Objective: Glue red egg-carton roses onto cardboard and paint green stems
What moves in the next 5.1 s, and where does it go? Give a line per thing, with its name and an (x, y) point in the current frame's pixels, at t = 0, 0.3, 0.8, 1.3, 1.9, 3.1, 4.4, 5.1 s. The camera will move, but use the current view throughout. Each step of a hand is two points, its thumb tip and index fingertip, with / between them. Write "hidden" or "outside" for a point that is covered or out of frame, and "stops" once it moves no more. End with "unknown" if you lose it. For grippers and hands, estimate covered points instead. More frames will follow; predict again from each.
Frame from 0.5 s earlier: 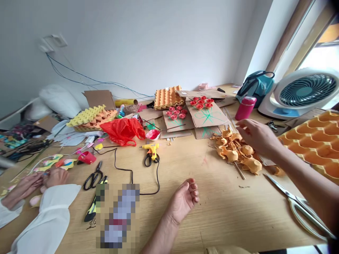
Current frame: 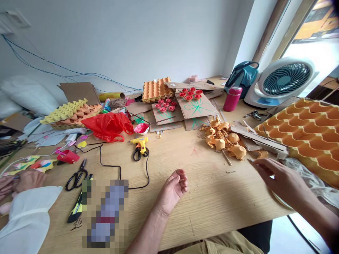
orange egg-carton cup: hidden hidden hidden (229, 116) (186, 166) (186, 166) hidden (164, 152)
orange egg-carton cup: hidden hidden hidden hidden hidden hidden (205, 126) (182, 155)
left hand: (180, 177)/(182, 173) (188, 182)/(187, 177) (189, 181)/(187, 177) (189, 181)/(188, 177) (185, 177)/(185, 172) (202, 143)/(202, 141) (179, 152)/(180, 140) (185, 160)/(184, 149)
right hand: (256, 165)/(253, 165) (215, 146)/(213, 140) (216, 127)/(218, 121) (226, 119)/(228, 111) (191, 162)/(186, 153) unknown

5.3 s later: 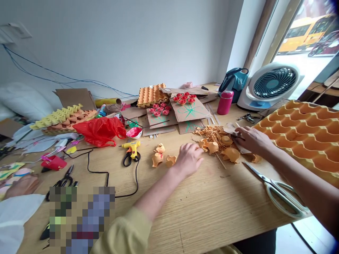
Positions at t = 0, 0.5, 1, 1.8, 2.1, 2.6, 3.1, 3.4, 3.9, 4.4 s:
orange egg-carton cup: hidden hidden (214, 128) (190, 168) (179, 162) (175, 161) stops
orange egg-carton cup: (231, 155) (231, 155) (231, 155) (231, 146) (198, 150) (184, 153) stops
orange egg-carton cup: (212, 147) (212, 147) (212, 147) (212, 147) (211, 147) (209, 146) (212, 147) (213, 145) (196, 140) (181, 144)
left hand: (203, 160)/(203, 154) (228, 141)/(228, 138) (216, 132)/(213, 126) (190, 173)/(192, 164) (180, 166)/(181, 159) (176, 166)/(176, 154) (176, 165)/(176, 155) stops
right hand: (233, 138)/(235, 133) (236, 135)/(237, 131) (240, 139)/(240, 126) (236, 144)/(227, 140) (198, 153)/(196, 145) (203, 146)/(203, 139) (212, 149)/(211, 143) (212, 149)/(211, 141) (195, 145)/(193, 137) (181, 136)/(182, 133)

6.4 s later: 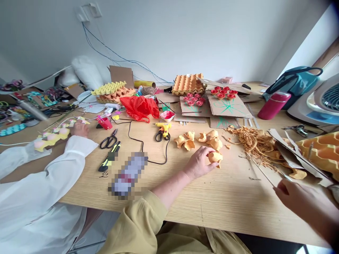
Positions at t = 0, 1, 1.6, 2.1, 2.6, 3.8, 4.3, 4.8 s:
white-handled scissors: outside outside outside outside outside hidden (309, 202) (312, 209)
wooden stick: (263, 174) (228, 145) (229, 145) (239, 158) (238, 169) (240, 149) stops
orange egg-carton cup: (215, 157) (214, 157) (213, 156) (212, 156) (212, 154) (209, 157) (207, 155) (207, 156)
left hand: (219, 164)/(215, 153) (219, 165)/(215, 153) (218, 163)/(214, 153) (217, 163)/(214, 153) (215, 161)/(211, 151) (210, 163)/(210, 153) (208, 160)/(208, 152) (208, 160)/(208, 153)
right hand: (277, 187)/(284, 197) (233, 158)/(237, 163) (229, 159)/(236, 162) (249, 173)/(252, 179) (252, 182)/(257, 189) unknown

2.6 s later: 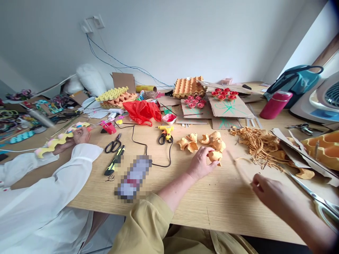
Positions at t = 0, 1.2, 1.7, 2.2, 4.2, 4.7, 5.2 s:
white-handled scissors: (316, 200) hidden outside outside (237, 137) hidden hidden
wooden stick: (242, 170) (242, 150) stops
left hand: (219, 163)/(215, 153) (214, 164)/(213, 154) (211, 162)/(211, 154) (211, 162)/(211, 154) (214, 155)/(211, 152) (218, 162)/(216, 152) (216, 159)/(214, 152)

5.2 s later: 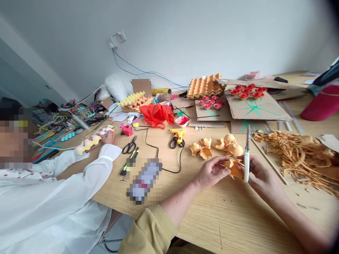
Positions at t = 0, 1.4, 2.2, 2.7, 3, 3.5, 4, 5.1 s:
white-handled scissors: hidden (241, 159) (245, 160) (242, 160) (239, 163) (248, 159) (244, 160) (234, 166)
orange egg-carton cup: (235, 168) (230, 169) (229, 168) (223, 160) (223, 160) (221, 158) (217, 158) (209, 150)
left hand: (232, 172)/(231, 161) (223, 163)/(228, 162) (223, 165)/(226, 162) (217, 159)/(219, 155) (216, 159)/(218, 155) (215, 158)/(216, 153) (215, 163)/(218, 151) (217, 157)/(204, 146)

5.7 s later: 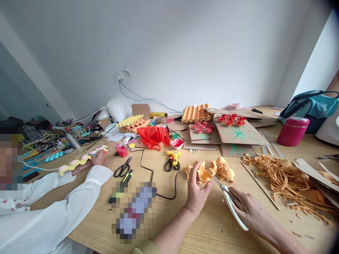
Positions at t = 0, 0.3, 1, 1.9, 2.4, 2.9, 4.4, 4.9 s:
orange egg-carton cup: (204, 174) (209, 175) (212, 176) (215, 180) (214, 179) (215, 180) (218, 182) (215, 179)
left hand: (212, 181)/(201, 164) (211, 180)/(203, 163) (215, 183)/(210, 169) (218, 188)/(211, 172) (217, 187)/(210, 173) (218, 188)/(212, 173) (222, 192)/(214, 178) (219, 188)/(211, 175)
right hand: (222, 200)/(229, 205) (224, 197)/(234, 205) (227, 196)/(237, 201) (229, 198)/(237, 201) (228, 198)/(236, 201) (229, 197)/(237, 202) (230, 198)/(238, 202) (229, 197)/(240, 204)

